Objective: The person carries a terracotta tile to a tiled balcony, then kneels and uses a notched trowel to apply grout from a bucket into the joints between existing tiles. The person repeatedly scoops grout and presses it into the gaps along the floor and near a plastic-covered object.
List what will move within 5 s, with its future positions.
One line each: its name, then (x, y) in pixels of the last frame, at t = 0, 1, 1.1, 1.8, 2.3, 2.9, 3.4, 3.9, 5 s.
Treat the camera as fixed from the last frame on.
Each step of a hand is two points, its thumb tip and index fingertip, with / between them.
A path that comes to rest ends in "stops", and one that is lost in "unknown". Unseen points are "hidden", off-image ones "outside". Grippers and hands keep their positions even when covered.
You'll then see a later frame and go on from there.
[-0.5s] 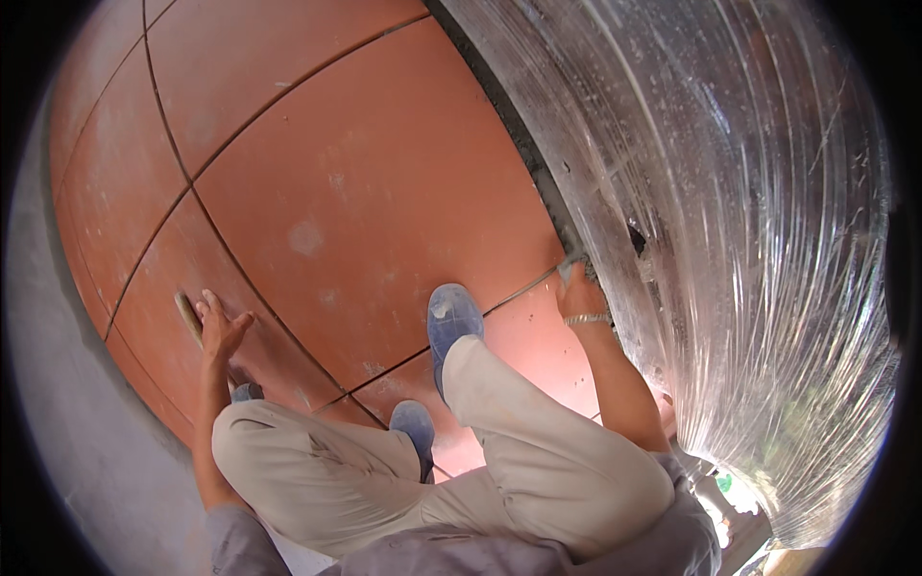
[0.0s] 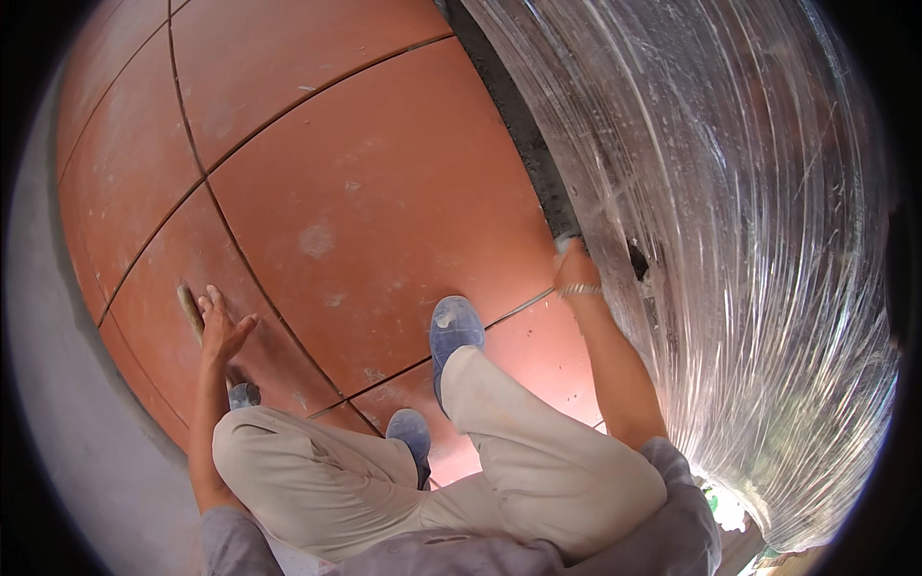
metal trowel with wooden handle: (565, 245) (447, 4) outside outside outside (496, 101) (483, 72) (453, 34) outside
left hand: (252, 320)/(207, 286) (344, 177)/(262, 147) (345, 179)/(263, 147) (351, 184)/(271, 156) (348, 181)/(270, 151) (345, 174)/(265, 142) (347, 175)/(268, 142) unknown
right hand: (560, 255)/(574, 245) (437, 26)/(452, 18) (433, 17)/(449, 11) outside (438, 3)/(438, 2) (497, 126)/(508, 122) (474, 79)/(497, 84) (444, 39)/(466, 39) outside

